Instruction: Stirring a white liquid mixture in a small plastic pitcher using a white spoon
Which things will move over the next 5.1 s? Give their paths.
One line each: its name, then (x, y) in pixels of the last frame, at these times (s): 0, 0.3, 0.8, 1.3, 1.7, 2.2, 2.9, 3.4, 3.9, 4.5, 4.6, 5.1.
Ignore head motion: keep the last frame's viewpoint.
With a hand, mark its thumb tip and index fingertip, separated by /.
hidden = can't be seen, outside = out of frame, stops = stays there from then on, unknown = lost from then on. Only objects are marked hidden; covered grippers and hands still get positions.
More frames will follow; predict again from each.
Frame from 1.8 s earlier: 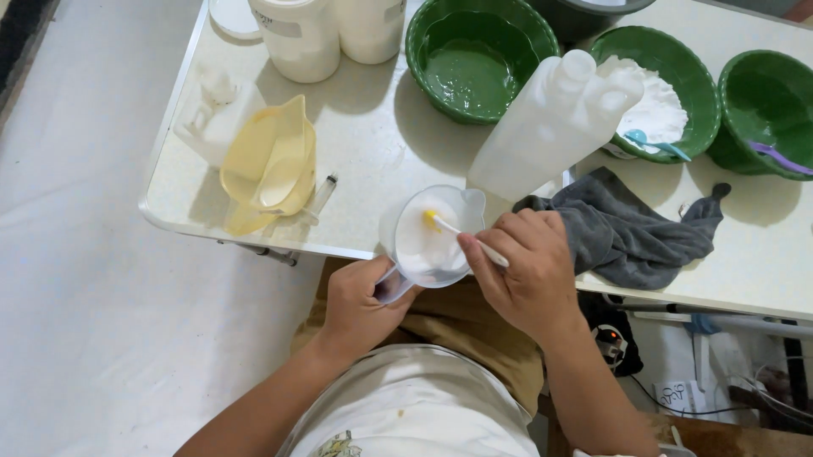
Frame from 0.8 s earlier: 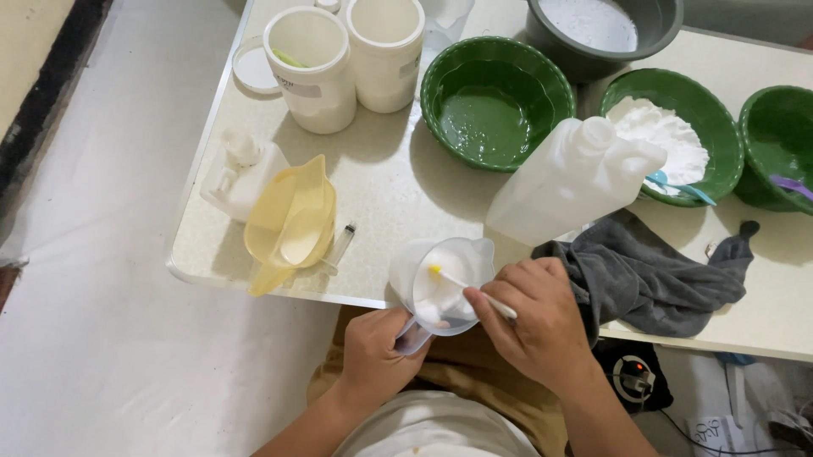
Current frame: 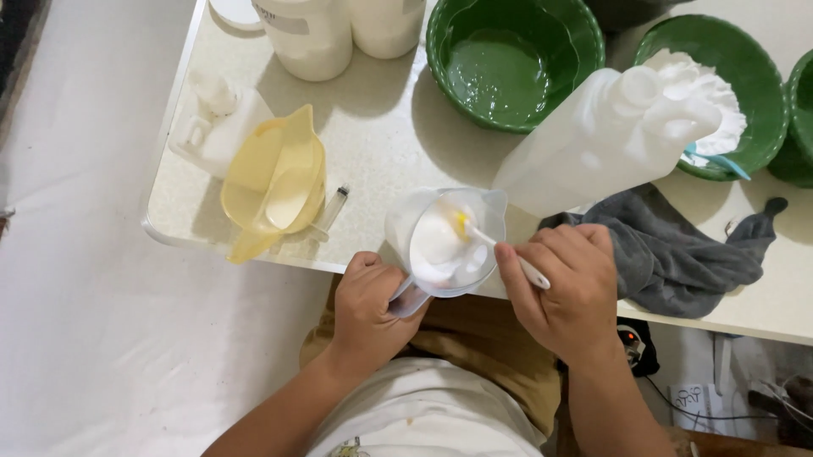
small clear plastic pitcher: (445, 241) (447, 250) (445, 253) (446, 255) (447, 254) (446, 260) (447, 254) (448, 252) (443, 239) stops
white spoon with yellow tip: (497, 248) (489, 246) (482, 251) (481, 257) (477, 268) (493, 257) (490, 280) (471, 272) (495, 244) (486, 242) (491, 249) (494, 238)
left hand: (423, 277)/(401, 309) (436, 287)/(392, 314) (439, 290)/(393, 317) (435, 291)/(408, 308) (439, 290)/(406, 314) (439, 297)/(409, 318) (436, 288)/(412, 314) (443, 290)/(420, 307) (430, 276)/(417, 294) (429, 278)/(412, 303) (427, 277)/(411, 302) (426, 284)/(408, 302)
right hand: (501, 245)/(509, 264) (487, 247)/(504, 265) (476, 254)/(495, 264) (485, 259)/(493, 270) (476, 272)/(488, 281) (485, 263)/(505, 267) (489, 274)/(500, 293) (469, 278)/(485, 285) (500, 240)/(509, 261) (491, 234)/(499, 263) (499, 234)/(497, 266) (507, 227)/(501, 257)

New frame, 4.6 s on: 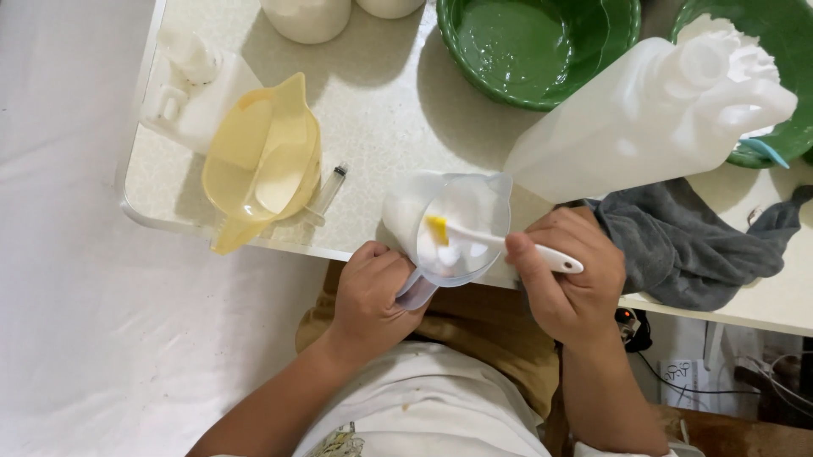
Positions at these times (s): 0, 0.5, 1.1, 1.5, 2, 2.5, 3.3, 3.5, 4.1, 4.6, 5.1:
small clear plastic pitcher: (448, 228) (449, 225) (446, 225) (447, 228) (452, 231) (457, 235) (453, 237) (454, 238) (457, 241) stops
left hand: (429, 267)/(412, 293) (429, 274)/(408, 293) (424, 274)/(408, 295) (430, 273)/(408, 300) (439, 279)/(412, 302) (441, 279)/(415, 305) (445, 284)/(416, 305) (444, 285)/(415, 307) (439, 282)/(415, 311) (444, 285)/(418, 310) (448, 288)/(410, 309)
right hand: (513, 228)/(508, 261) (521, 219)/(512, 251) (507, 228)/(503, 274) (509, 223)/(510, 273) (518, 230)/(522, 282) (524, 230)/(518, 282) (505, 227)/(511, 261) (518, 225)/(522, 265) (493, 238)/(499, 264) (499, 242)/(505, 263) (517, 235)/(538, 264)

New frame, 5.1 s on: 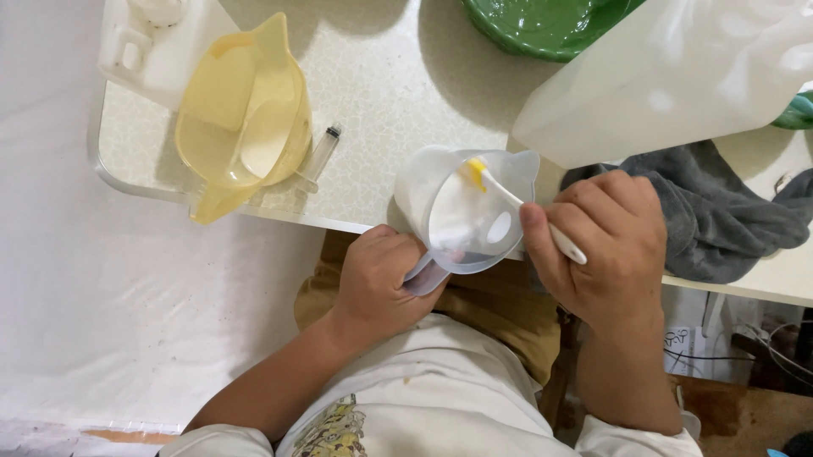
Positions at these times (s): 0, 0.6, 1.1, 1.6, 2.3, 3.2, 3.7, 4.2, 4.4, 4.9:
white spoon with yellow tip: (525, 209) (487, 236) (499, 212) (525, 211) (516, 220) (507, 241) (488, 246) (495, 269) (505, 234) (507, 269)
right hand: (529, 199)/(550, 232) (488, 228)/(503, 250) (497, 209)/(509, 229) (533, 196)/(545, 230) (522, 204)/(533, 241) (515, 226)/(522, 256) (489, 254)/(495, 262) (496, 268)/(511, 288) (499, 238)/(514, 251) (511, 272)/(514, 290)

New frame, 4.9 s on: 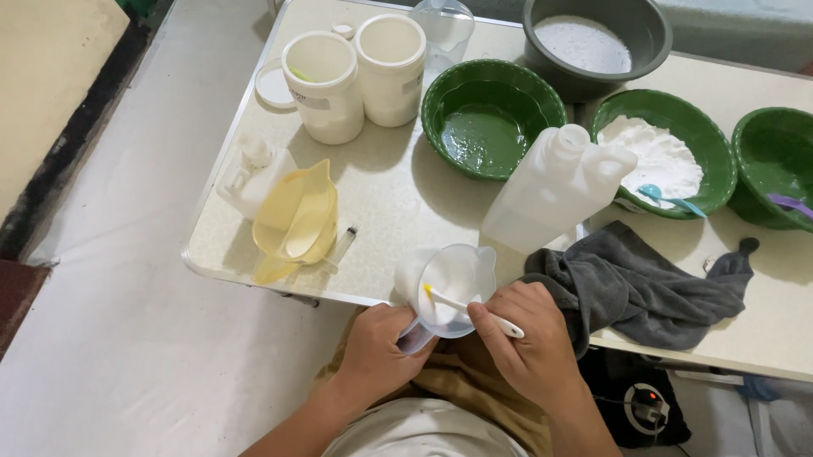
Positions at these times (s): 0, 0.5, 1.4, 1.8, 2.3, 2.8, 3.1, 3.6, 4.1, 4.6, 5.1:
white spoon with yellow tip: (471, 310) (471, 313) (476, 314) (484, 294) (467, 313) (480, 289) (476, 325) (473, 309) (459, 321) stops
right hand: (473, 309)/(480, 328) (473, 309)/(489, 332) (479, 310)/(494, 330) (487, 291)/(498, 313) (470, 313)/(476, 327) (479, 293)/(492, 308) (478, 318)/(482, 349) (474, 306)/(483, 324) (459, 318)/(470, 336) (470, 311)/(478, 338) (463, 311)/(479, 331)

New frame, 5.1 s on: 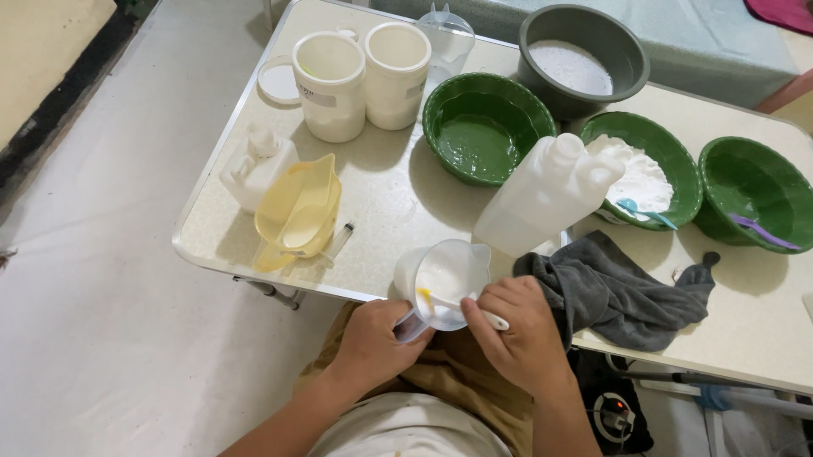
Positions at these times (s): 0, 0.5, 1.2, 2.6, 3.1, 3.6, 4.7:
right hand: (463, 303)/(477, 324) (477, 292)/(489, 320) (469, 295)/(482, 317) (455, 312)/(466, 320) (459, 312)/(472, 329) (470, 307)/(475, 335) (469, 308)/(472, 332)

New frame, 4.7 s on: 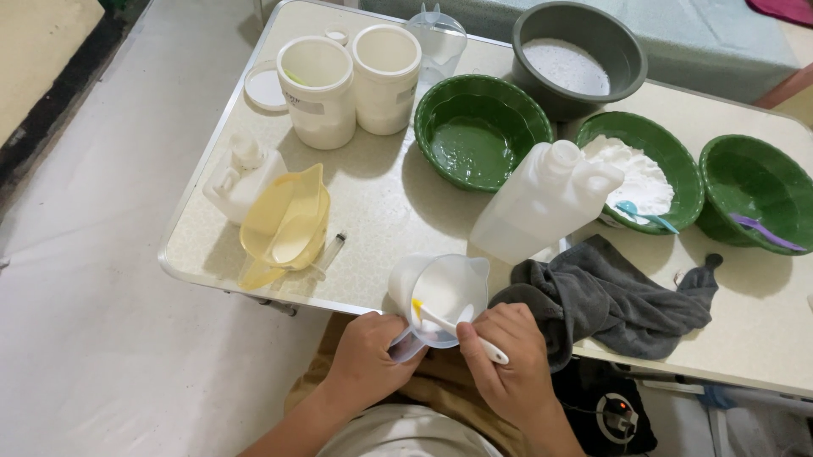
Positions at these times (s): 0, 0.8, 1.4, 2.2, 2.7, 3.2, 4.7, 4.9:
white spoon with yellow tip: (459, 330) (479, 317) (479, 316) (453, 337) (477, 317) (459, 329) (464, 332) (460, 327)
right hand: (462, 326)/(466, 350) (484, 311)/(492, 340) (484, 315)/(490, 343) (453, 337)/(468, 356) (482, 318)/(490, 340) (461, 325)/(472, 349) (469, 330)/(471, 360) (464, 324)/(472, 345)

